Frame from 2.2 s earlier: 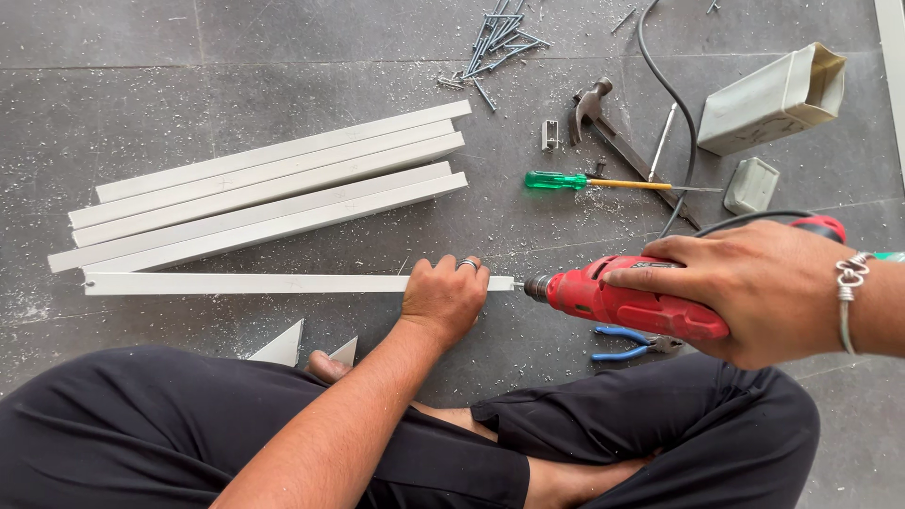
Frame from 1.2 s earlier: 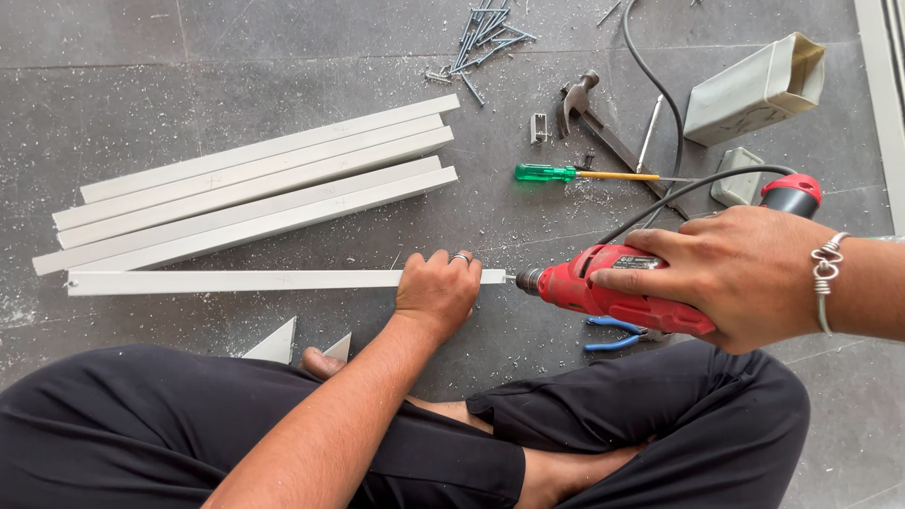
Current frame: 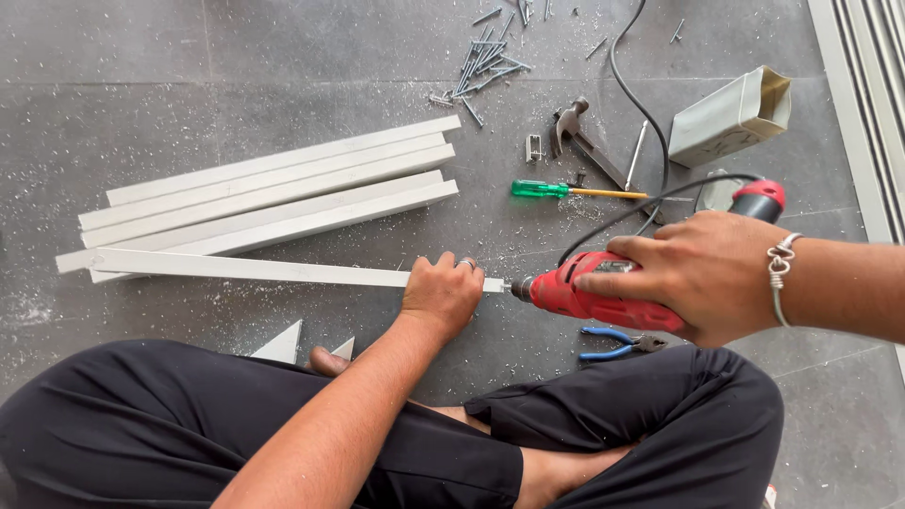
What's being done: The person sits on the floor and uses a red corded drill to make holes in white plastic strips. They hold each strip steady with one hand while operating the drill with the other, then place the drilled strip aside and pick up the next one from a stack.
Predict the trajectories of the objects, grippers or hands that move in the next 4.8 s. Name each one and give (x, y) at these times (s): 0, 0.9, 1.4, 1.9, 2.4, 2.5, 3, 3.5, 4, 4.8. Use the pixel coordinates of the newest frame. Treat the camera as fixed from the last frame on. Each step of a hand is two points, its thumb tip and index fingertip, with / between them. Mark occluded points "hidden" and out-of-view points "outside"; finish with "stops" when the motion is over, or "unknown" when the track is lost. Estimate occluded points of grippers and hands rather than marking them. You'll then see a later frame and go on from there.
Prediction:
red corded drill: (608, 290) (623, 289) (606, 283) (610, 280) (601, 271) (604, 265) (608, 261) (601, 245) (607, 236) (672, 195)
white plastic strip: (297, 271) (322, 285) (324, 286) (324, 286) (326, 285) (329, 291) (328, 303) (325, 299) (327, 268) (332, 303)
left hand: (464, 291)/(465, 288) (455, 293)/(462, 271) (463, 281)/(468, 267) (469, 277)/(476, 264) (479, 276)/(485, 265) (485, 277)/(489, 267) (493, 286)/(490, 274) (500, 276)/(498, 271) (500, 287)/(502, 279) (472, 274)/(483, 258)
right hand: (682, 330)/(577, 282) (678, 330)/(600, 266) (640, 327)/(599, 253) (602, 313)/(597, 260) (606, 302)/(602, 251) (608, 296)/(602, 247) (610, 294)/(605, 245) (595, 269)/(601, 231) (599, 258)/(615, 230) (670, 247)/(707, 168)

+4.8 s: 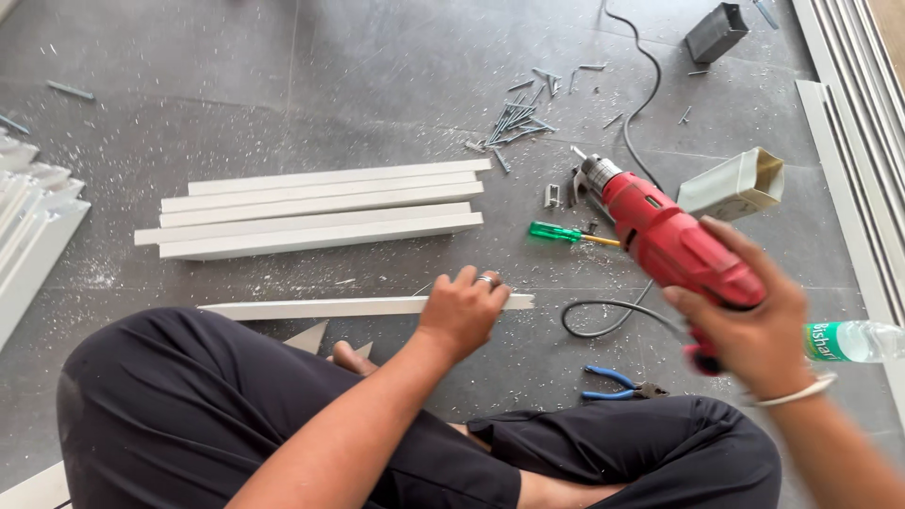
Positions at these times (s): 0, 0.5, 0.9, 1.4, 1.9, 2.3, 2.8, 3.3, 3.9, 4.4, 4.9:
red corded drill: (676, 247) (627, 274) (609, 275) (601, 276) (615, 278) (628, 266) (634, 265) (637, 262) (628, 303) (605, 309) (606, 303)
white plastic strip: (365, 307) (218, 321) outside (267, 342) stops
white plastic strip: (322, 236) (322, 236) (322, 236) (325, 231) (344, 264) (335, 297) (360, 271) (344, 304) (337, 300) stops
left hand: (487, 307)/(499, 293) (339, 276)/(330, 256) (274, 326)/(250, 307) (344, 231)/(332, 210) (350, 268)/(339, 246) (383, 308)/(386, 272) (393, 281)/(390, 253) (412, 325)/(411, 299) (455, 322)/(447, 291) stops
right hand: (673, 294)/(707, 226) (632, 299)/(641, 264) (622, 291)/(611, 271) (617, 289)/(599, 274) (630, 291)/(613, 273) (650, 281)/(626, 261) (664, 288)/(635, 260) (665, 290)/(650, 256) (651, 343)/(637, 278) (623, 349)/(613, 277) (620, 340)/(607, 271)

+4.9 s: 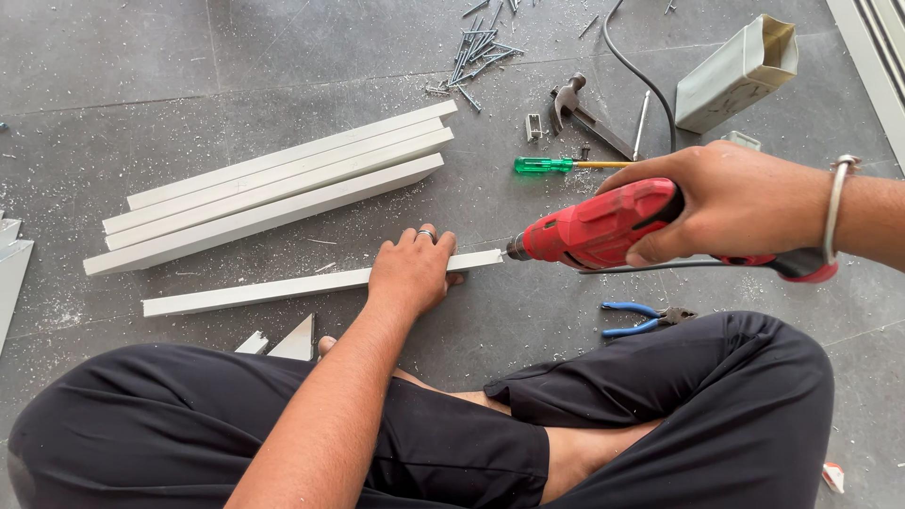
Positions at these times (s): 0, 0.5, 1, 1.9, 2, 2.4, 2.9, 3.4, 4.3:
red corded drill: (605, 226) (555, 211) (560, 213) (613, 234) (613, 234) (614, 246) (624, 264) (627, 266) (625, 276)
white plastic strip: (324, 283) (316, 279) (312, 278) (314, 273) (315, 276) (320, 277) (316, 277) (312, 275) (304, 274)
left hand: (456, 279)/(444, 247) (452, 278)/(435, 249) (450, 275)/(435, 245) (466, 270)/(458, 266) (463, 271)/(461, 269) (465, 274)/(466, 274) stops
right hand: (626, 263)/(601, 191) (527, 219)/(565, 201) (540, 228)/(574, 205) (632, 273)/(606, 209) (638, 273)/(609, 212) (648, 290)/(602, 218) (659, 305)/(608, 233) (665, 310)/(605, 238) (688, 313)/(600, 243)

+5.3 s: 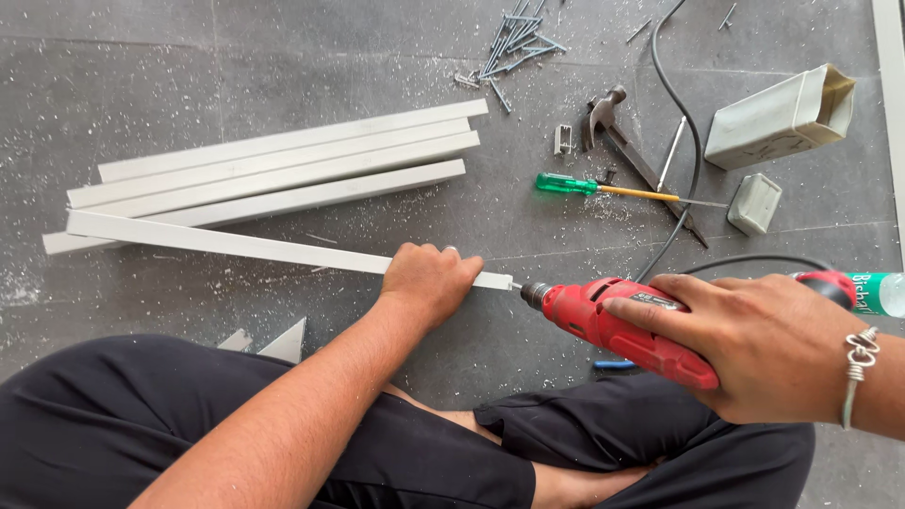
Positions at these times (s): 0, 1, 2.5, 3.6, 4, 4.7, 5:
red corded drill: (625, 322) (606, 293) (619, 214) (604, 210) stops
white plastic strip: (290, 252) (308, 243) (319, 262) (289, 204) (296, 244) (303, 258) (354, 288)
left hand: (456, 279)/(460, 275) (460, 269)/(467, 268) (444, 261)/(467, 230) (293, 175)/(244, 202) (310, 227)/(217, 253) (400, 269)/(403, 235) (436, 316)/(445, 296)
right hand: (697, 377)/(608, 296) (666, 337)/(583, 274) (624, 230)/(624, 207) (611, 216)/(603, 206) stops

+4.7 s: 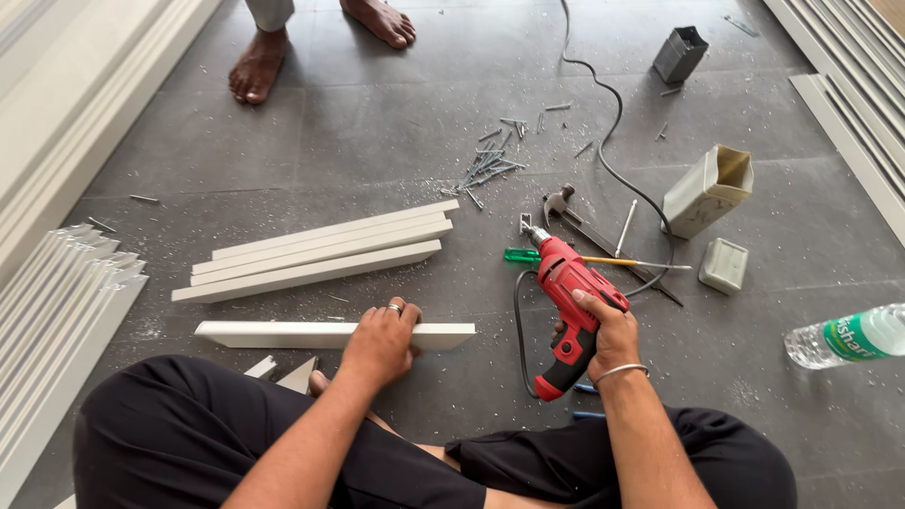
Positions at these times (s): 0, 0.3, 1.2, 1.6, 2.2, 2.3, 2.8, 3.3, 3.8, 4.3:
red corded drill: (574, 291) (572, 288) (647, 278) (629, 276) (624, 294) (620, 296) (584, 322) (579, 324) (573, 321) (559, 329)
white plastic strip: (335, 334) (373, 361) (403, 331) (361, 331) (352, 350) (354, 350) (359, 353) (360, 355) (358, 354) (349, 351)
left hand: (412, 346)/(414, 317) (442, 389)/(452, 372) (493, 320)/(495, 321) (447, 319)/(459, 301) (460, 356)/(457, 326) (465, 354)/(461, 327) (472, 354)/(466, 330) (473, 354)/(471, 326) (477, 364)/(472, 322) (514, 350)/(498, 320)
right hand: (579, 294)/(578, 288) (577, 293)/(576, 287) (649, 286)/(655, 271) (631, 286)/(641, 267) (628, 323)/(630, 276) (633, 331)/(628, 278) (595, 362)/(584, 298) (594, 364)/(582, 294) (588, 363)/(573, 294) (580, 375)/(562, 299)

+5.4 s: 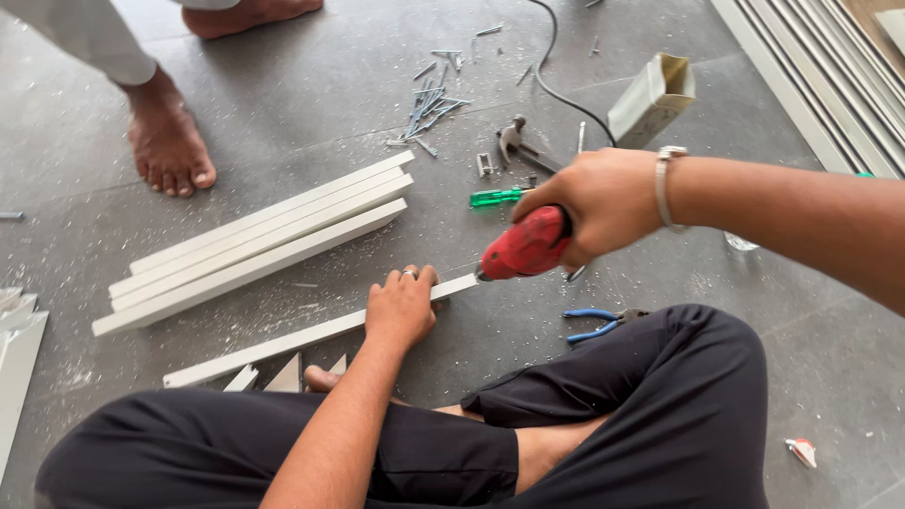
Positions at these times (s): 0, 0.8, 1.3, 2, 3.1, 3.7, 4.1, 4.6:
red corded drill: (526, 243) (518, 241) (502, 235) (531, 240) (554, 256) (554, 253) (560, 259) (570, 269)
left hand: (435, 302)/(428, 285) (434, 305)/(426, 287) (432, 302)/(424, 284) (448, 299)/(428, 287) (452, 309)/(450, 308) stops
right hand: (572, 272)/(513, 223) (556, 268)/(513, 221) (474, 235)/(494, 224) (561, 268)/(524, 221) (590, 289)/(536, 239) (591, 281)/(538, 233) (599, 288)/(545, 239) (608, 302)/(550, 246)

